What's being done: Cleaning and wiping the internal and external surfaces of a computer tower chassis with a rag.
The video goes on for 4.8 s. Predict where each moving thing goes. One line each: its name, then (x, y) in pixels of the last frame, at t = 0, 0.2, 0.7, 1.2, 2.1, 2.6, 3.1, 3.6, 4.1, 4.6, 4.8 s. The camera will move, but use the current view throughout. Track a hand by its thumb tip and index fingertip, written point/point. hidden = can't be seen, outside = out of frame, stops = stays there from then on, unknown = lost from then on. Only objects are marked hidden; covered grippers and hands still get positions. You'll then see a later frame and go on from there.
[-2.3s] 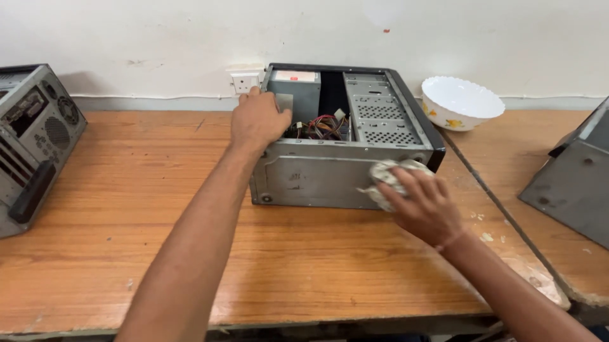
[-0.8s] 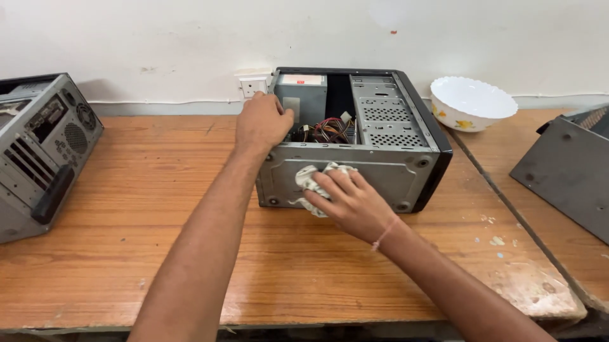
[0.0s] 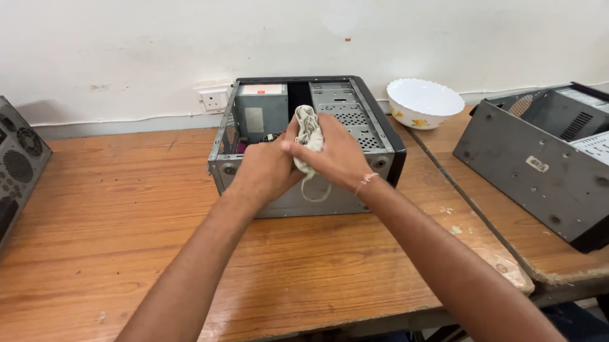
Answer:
off-white cleaning rag: (308, 138) (331, 134) (359, 137) (344, 123) (344, 119) (352, 133) (348, 122) (348, 122) (348, 122) (351, 132) (342, 123)
left hand: (308, 167)/(297, 115) (306, 175)/(289, 139) (278, 146)/(247, 127) (270, 130)/(245, 134) (271, 142)/(248, 138) (272, 146)/(252, 139) (273, 146)/(253, 139) (271, 146)/(252, 139) (266, 148)/(251, 141) (264, 146)/(250, 141) (260, 144)/(251, 138)
right hand: (293, 142)/(313, 131) (333, 127)/(329, 99) (345, 134)/(351, 129) (333, 132)/(340, 121) (337, 125)/(340, 107) (343, 140)/(345, 127) (340, 128)/(343, 115) (340, 127)/(343, 114) (341, 127)/(348, 117) (342, 136)/(347, 124) (338, 126)/(344, 111)

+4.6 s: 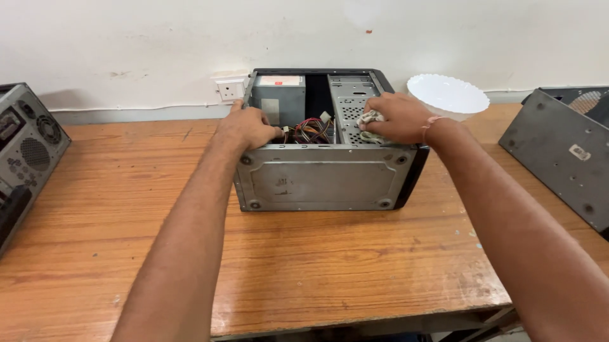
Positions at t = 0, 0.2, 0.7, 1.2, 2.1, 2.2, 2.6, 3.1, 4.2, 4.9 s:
off-white cleaning rag: (371, 123) (361, 114) (382, 121) (324, 132) (379, 159) (357, 197) (361, 154) (314, 160) (249, 170) (336, 195)
left hand: (281, 135)/(267, 131) (277, 134)/(268, 128) (271, 130)/(264, 127) (268, 133)/(262, 131) (273, 129)/(265, 127) (274, 128)/(265, 127) (274, 128)/(264, 127) (275, 126)/(266, 126) (267, 123)/(270, 122) (268, 123)/(267, 123)
right hand: (361, 128)/(366, 116) (358, 117)/(364, 102) (367, 121)/(381, 118) (301, 131)/(327, 132) (368, 148)/(388, 156) (352, 187)/(368, 191) (345, 159)/(360, 155) (324, 177)/(304, 172) (257, 182)/(244, 170) (363, 204)/(336, 203)

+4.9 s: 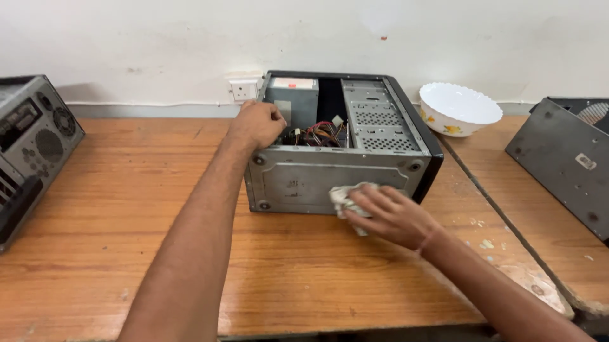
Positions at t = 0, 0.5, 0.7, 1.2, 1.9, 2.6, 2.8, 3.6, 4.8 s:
off-white cleaning rag: (347, 200) (369, 179) (329, 205) (279, 162) (301, 199) (400, 189) (395, 201) (304, 180) (313, 197)
left hand: (282, 125)/(280, 125) (279, 130)/(283, 121) (267, 128)/(285, 113) (262, 125)/(277, 120) (263, 124)/(275, 121) (270, 126)/(278, 124) (271, 126)/(278, 124) (273, 128)/(284, 127) (290, 127)/(281, 128)
right hand: (373, 211)/(347, 209) (371, 200)/(360, 187) (355, 215)/(323, 212) (264, 197)/(240, 192) (317, 212)/(292, 208) (405, 196)/(398, 182) (418, 221)/(383, 213) (316, 203)/(297, 194) (327, 210)/(309, 205)

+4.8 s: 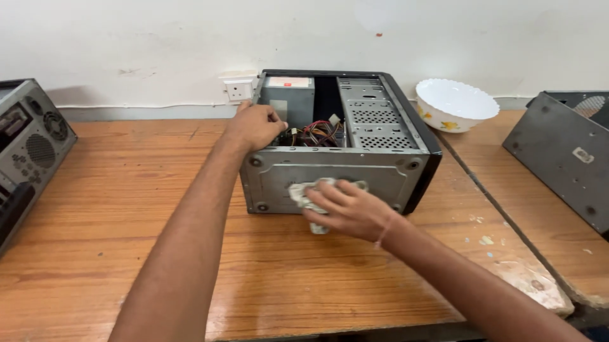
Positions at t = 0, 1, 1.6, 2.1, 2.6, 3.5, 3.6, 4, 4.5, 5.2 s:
off-white cleaning rag: (309, 197) (397, 123) (388, 107) (402, 125) (384, 100) (382, 95) (386, 99) (395, 119) (372, 102) (339, 85)
left hand: (285, 127)/(276, 127) (335, 135)/(312, 157) (344, 137)/(326, 157) (345, 134)/(324, 155) (346, 134)/(328, 155) (341, 134)/(326, 151) stops
right hand: (325, 210)/(306, 205) (388, 110)/(390, 101) (380, 103)/(391, 83) (392, 139)/(400, 117) (375, 98)/(388, 75) (376, 95)/(394, 77) (378, 100)/(396, 78) (388, 125)/(405, 104) (363, 105)/(372, 87) (330, 84)/(342, 74)

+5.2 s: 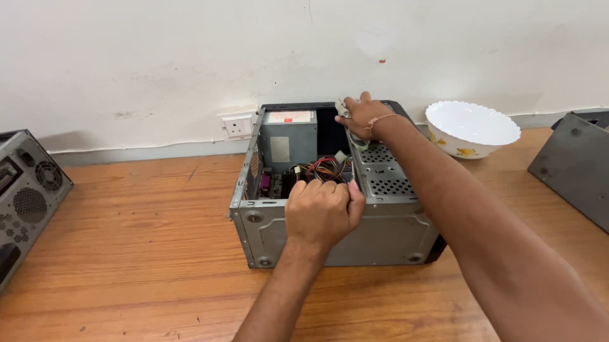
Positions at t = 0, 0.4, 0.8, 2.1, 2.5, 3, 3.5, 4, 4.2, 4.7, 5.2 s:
off-white cleaning rag: (346, 118) (365, 140) (417, 169) (446, 150) (438, 162) (435, 156) (300, 225) (447, 190) (448, 173) (349, 155) (397, 152)
open computer tower with black, red-striped front: (338, 187) (338, 187) (354, 197) (364, 192) (364, 187) (358, 195) (367, 204) stops
left hand: (354, 183)/(340, 201) (354, 184)/(339, 203) (344, 194)/(332, 212) (273, 183)/(277, 176) (265, 168)/(268, 181) (281, 175)/(246, 154) (296, 178)/(293, 165) (306, 180)/(293, 168) (318, 171)/(294, 173) (275, 176)/(280, 157) (261, 166)/(251, 157)
right hand: (338, 118)/(350, 107) (352, 146)/(359, 117) (400, 178)/(396, 159) (439, 141)/(448, 131) (428, 154)/(461, 143) (422, 151)/(464, 141) (286, 236)/(298, 209) (435, 185)/(451, 181) (435, 168)/(458, 167) (337, 164)/(365, 157) (388, 162)/(396, 149)

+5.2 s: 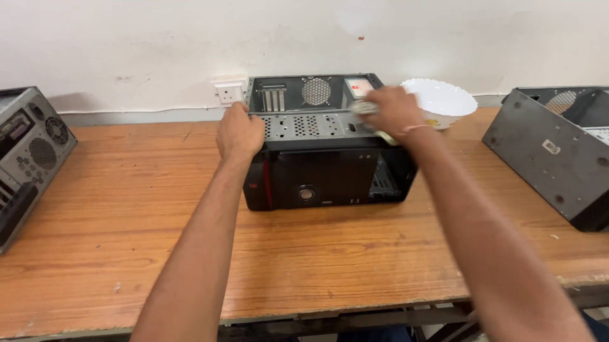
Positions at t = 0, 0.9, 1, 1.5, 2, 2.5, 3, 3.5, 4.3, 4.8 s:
off-white cleaning rag: (365, 110) (298, 118) (336, 116) (291, 116) (364, 117) (397, 104) (401, 103) (412, 108) (426, 120) (414, 112)
left hand: (252, 117)/(244, 109) (239, 121)/(242, 110) (238, 123)/(242, 111) (244, 123)/(254, 114) (285, 133)/(281, 121) (338, 140)/(308, 113) (338, 147)/(312, 119) (337, 151)/(313, 121) (335, 161)/(310, 119) (337, 164)/(311, 122)
right hand: (358, 118)/(366, 108) (294, 128)/(298, 109) (331, 121)/(337, 104) (289, 110)/(300, 98) (363, 129)/(366, 109) (386, 109)/(395, 97) (390, 112)/(410, 94) (399, 110)/(419, 100) (414, 123)/(425, 121) (400, 111)/(420, 105)

